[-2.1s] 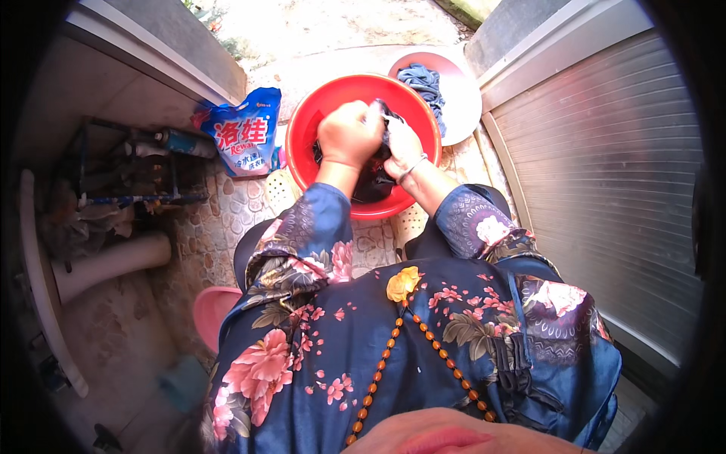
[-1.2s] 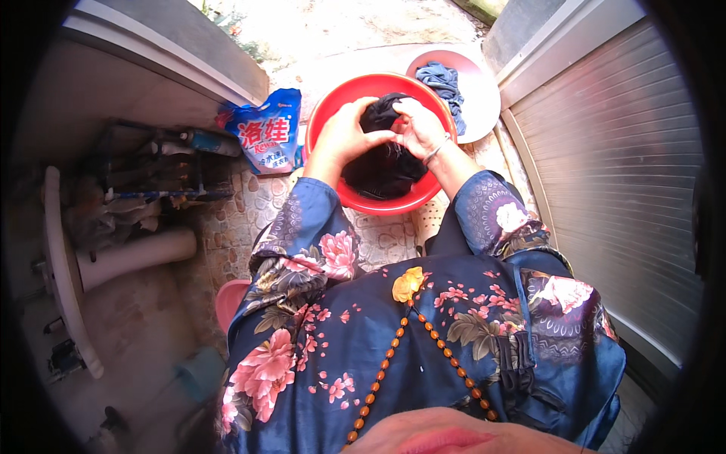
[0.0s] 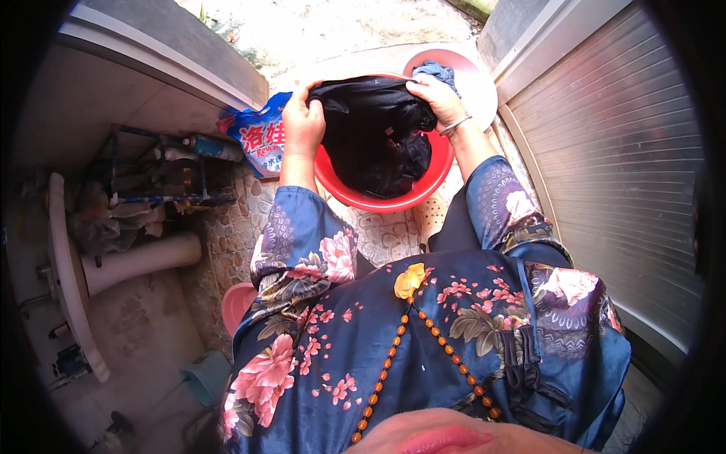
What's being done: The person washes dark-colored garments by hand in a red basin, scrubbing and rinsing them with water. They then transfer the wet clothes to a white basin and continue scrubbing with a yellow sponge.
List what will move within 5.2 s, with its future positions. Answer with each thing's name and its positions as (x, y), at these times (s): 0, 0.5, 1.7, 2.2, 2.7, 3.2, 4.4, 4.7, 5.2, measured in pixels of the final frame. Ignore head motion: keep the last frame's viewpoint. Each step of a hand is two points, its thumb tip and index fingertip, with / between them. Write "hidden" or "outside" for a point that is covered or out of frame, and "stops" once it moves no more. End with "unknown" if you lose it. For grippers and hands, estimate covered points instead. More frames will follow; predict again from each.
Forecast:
black garment with teal trim: (369, 125) (375, 146) (381, 126) (383, 127) (390, 150) (385, 136) (375, 134) (389, 128) (408, 116)
left hand: (314, 102)/(320, 82) (352, 108)/(361, 96) (361, 96)/(358, 93) (365, 100)/(363, 93) (391, 119)/(385, 121) (371, 141)/(366, 130) (371, 109)/(369, 104) (362, 137)/(370, 132) (390, 146)/(386, 137)
right hand: (407, 83)/(403, 86) (384, 114)/(384, 117) (411, 81)/(403, 83) (412, 88)/(410, 87) (397, 89)/(394, 96) (391, 99)/(384, 87) (392, 112)/(379, 104) (421, 95)/(402, 80) (447, 72)/(426, 64)

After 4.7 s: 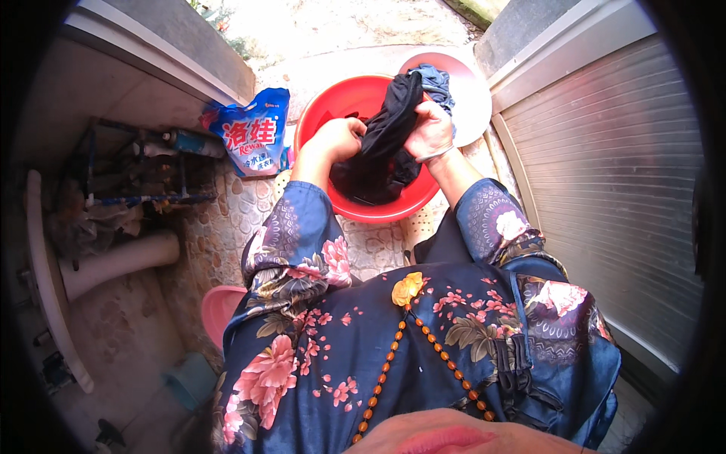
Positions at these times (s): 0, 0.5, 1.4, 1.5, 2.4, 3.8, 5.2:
black garment with teal trim: (383, 134) (404, 124) (366, 103) (363, 91) (393, 68) (372, 121) (382, 119)
left hand: (355, 142)/(363, 136) (384, 152)/(379, 142) (364, 14)/(347, 19) (372, 3)/(351, 9) outside (357, 90)/(360, 76) (354, 87)/(343, 95)
right hand: (420, 104)/(402, 88) (447, 83)/(427, 73) (386, 100)/(378, 106) (368, 110)/(362, 111) (373, 106)/(371, 95) (380, 104)/(376, 100) (403, 84)/(400, 80)

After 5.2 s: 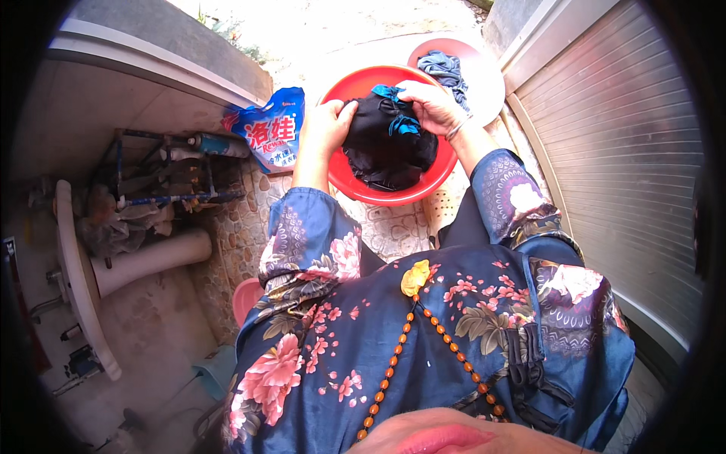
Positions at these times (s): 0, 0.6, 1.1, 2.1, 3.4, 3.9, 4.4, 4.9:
black garment with teal trim: (383, 133) (389, 141) (391, 140) (389, 140) (390, 145) (390, 149) stops
left hand: (352, 103)/(343, 113) (373, 110)/(369, 117) (372, 108)/(368, 120) (374, 114)/(370, 122) (377, 108)/(372, 115) (381, 110)/(373, 115) (375, 107)/(366, 113) (378, 111)/(368, 116)
right hand: (400, 95)/(396, 91) (394, 100)/(391, 96) (398, 91)/(395, 91) (398, 106)/(388, 97) (393, 114)/(392, 108) (395, 101)/(390, 111) (397, 98)/(385, 107) (391, 115)/(381, 109)

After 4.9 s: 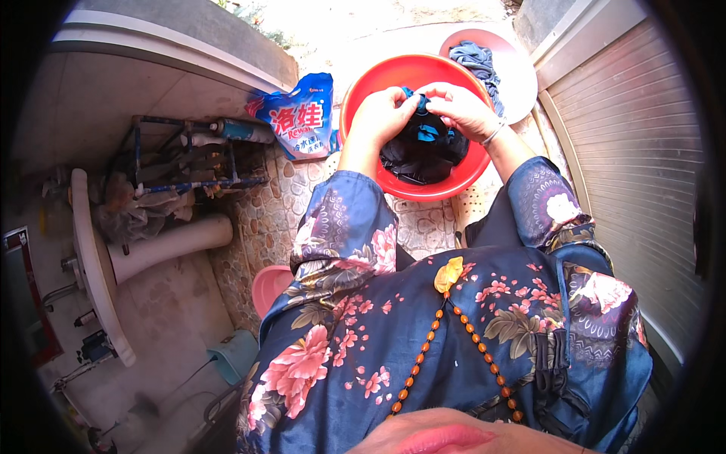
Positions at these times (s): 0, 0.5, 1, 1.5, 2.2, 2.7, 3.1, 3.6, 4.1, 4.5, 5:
black garment with teal trim: (423, 141) (424, 140) (423, 138) (427, 130) (419, 130) (433, 124) (439, 120) (440, 127) (440, 131) (433, 132) (432, 129)
left hand: (416, 99)/(404, 103) (416, 103)/(406, 105) (416, 101)/(406, 103) (421, 121)/(412, 116) (407, 92)/(401, 97) (440, 118)/(414, 70) (451, 140)/(426, 73) (445, 130)/(429, 96) (431, 116)/(415, 101) (426, 112)/(413, 99) (438, 110)/(417, 97)
right hand: (430, 103)/(419, 97) (425, 103)/(419, 99) (434, 102)/(419, 96) (449, 79)/(440, 74) (436, 113)/(429, 108) (459, 79)/(443, 82) (456, 85)/(444, 93) (451, 92)/(447, 96) (456, 97)/(448, 93) (443, 125)/(443, 121) (451, 87)/(434, 77)

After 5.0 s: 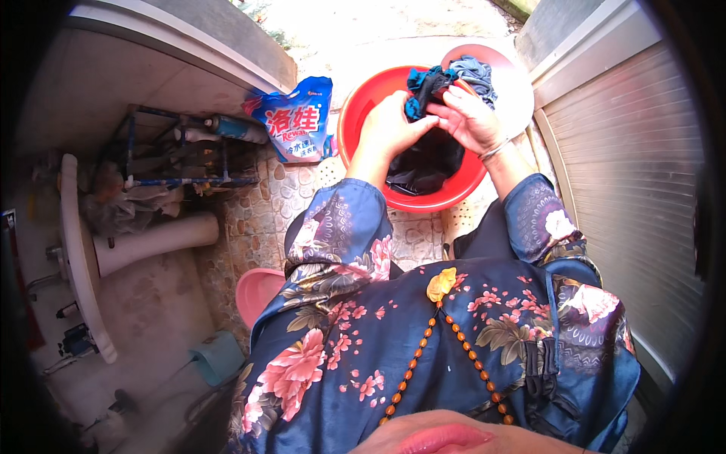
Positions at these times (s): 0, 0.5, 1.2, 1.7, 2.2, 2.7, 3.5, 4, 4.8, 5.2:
black garment with teal trim: (424, 134) (414, 116) (407, 63) (408, 132) (428, 136) (421, 136) (415, 138) (406, 144) (414, 146) (425, 143)
left hand: (431, 116)/(412, 102) (390, 87)/(389, 76) (363, 38)/(341, 30) (352, 98)/(343, 98) (377, 142)/(371, 119) (386, 132)/(381, 126) (378, 123)/(364, 125) (375, 114)/(363, 117) (383, 109)/(374, 104) (415, 141)/(403, 135)
right hand: (446, 95)/(431, 84) (432, 102)/(429, 84) (458, 33)/(466, 0) (463, 90)/(458, 76) (484, 81)/(481, 79) (475, 83)/(466, 77) (474, 94)/(466, 88) (439, 116)/(431, 111) (428, 105)/(422, 107) (442, 98)/(424, 96)

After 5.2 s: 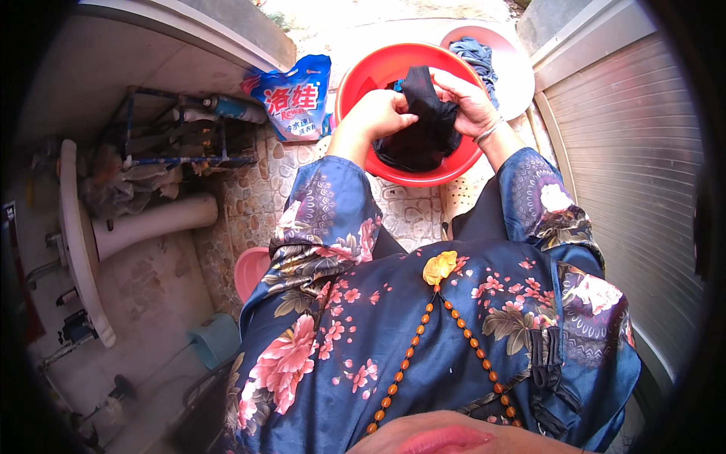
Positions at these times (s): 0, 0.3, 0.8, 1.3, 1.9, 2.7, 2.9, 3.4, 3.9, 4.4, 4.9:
black garment with teal trim: (422, 123) (418, 115) (413, 117) (417, 122) (411, 105) (428, 111) (413, 114) (402, 117) (416, 100) (425, 91) (413, 124)
left hand: (412, 121)/(399, 115) (396, 105)/(384, 106) (386, 100)/(377, 102) (399, 107)/(386, 79) (412, 77)/(409, 67) (423, 83)/(410, 87) (406, 71)/(386, 78) (405, 98)/(404, 74) (455, 124)/(456, 124) (451, 100)/(439, 109) (412, 87)/(389, 66)
right hand: (439, 76)/(421, 74) (445, 79)/(432, 66) (436, 85)/(425, 65) (436, 86)/(428, 78) (426, 83)/(394, 116) (424, 84)/(417, 86) (416, 86)/(407, 86) (389, 143)/(389, 114) (445, 64)/(424, 75) (426, 80)/(424, 83) (430, 69)/(415, 74)

